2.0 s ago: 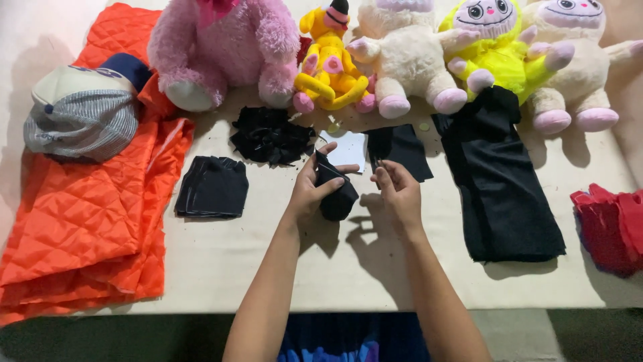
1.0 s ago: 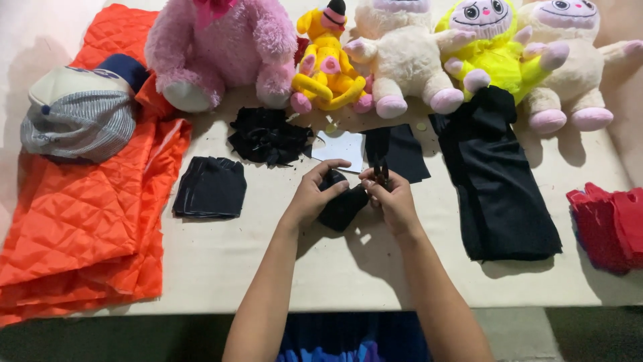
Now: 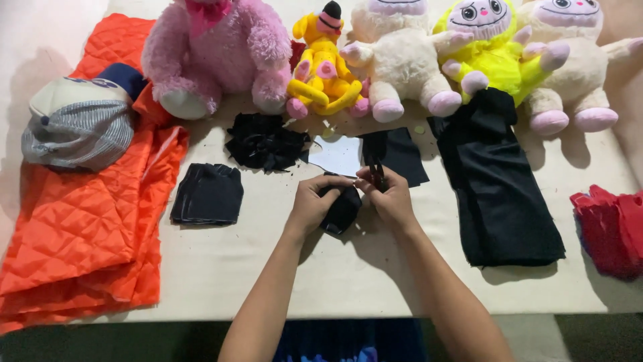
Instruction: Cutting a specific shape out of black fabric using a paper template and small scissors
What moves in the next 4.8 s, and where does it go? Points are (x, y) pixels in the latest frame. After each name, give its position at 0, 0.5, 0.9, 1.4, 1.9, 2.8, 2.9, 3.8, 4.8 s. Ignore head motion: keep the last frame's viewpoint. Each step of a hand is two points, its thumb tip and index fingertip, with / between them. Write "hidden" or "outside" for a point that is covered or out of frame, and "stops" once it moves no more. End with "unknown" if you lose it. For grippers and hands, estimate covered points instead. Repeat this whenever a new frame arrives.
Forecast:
small black scissors: (378, 177) (360, 183) (359, 185) (358, 183) (358, 183) (358, 181) (358, 181) (358, 182) (375, 175)
left hand: (341, 191)/(353, 182) (347, 186)/(343, 171) (352, 190)/(349, 173) (354, 192)/(351, 172) (354, 192)/(352, 170) (360, 193)/(355, 167) (361, 194)/(355, 166) (362, 196)/(356, 166) (353, 192)/(342, 153)
right hand: (355, 181)/(358, 174) (366, 176)/(360, 186) (361, 179)/(357, 189) (359, 179)/(353, 189) (359, 178)/(352, 188) (361, 179)/(356, 194) (360, 180)/(357, 197) (361, 181)/(359, 200) (357, 182)/(358, 183)

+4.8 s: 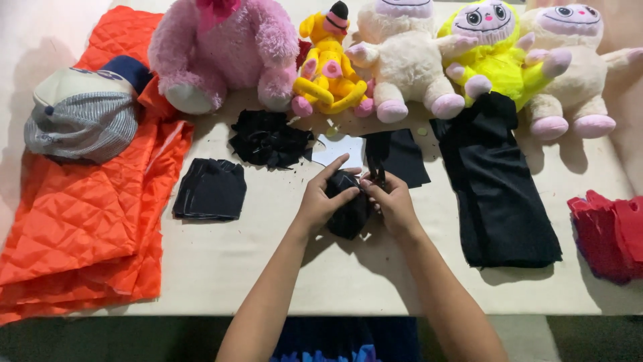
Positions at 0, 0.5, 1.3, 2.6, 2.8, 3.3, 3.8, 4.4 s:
small black fabric piece: (348, 207) (345, 207) (343, 209) (333, 195) (334, 194) (334, 190) stops
small black scissors: (378, 176) (370, 181) (378, 171) (356, 180) stops
left hand: (356, 192)/(346, 153) (345, 179)/(333, 175) (357, 191)/(353, 175) (349, 190)/(335, 155) (350, 187)/(334, 151) (354, 188)/(335, 150) (358, 186)/(339, 146) (355, 186)/(332, 145)
right hand: (360, 182)/(361, 184) (354, 189)/(356, 184) (370, 176)/(363, 175) (363, 179)/(357, 200) (360, 182)/(353, 200) (358, 181)/(351, 198) (361, 179)/(355, 198) (363, 180)/(358, 202)

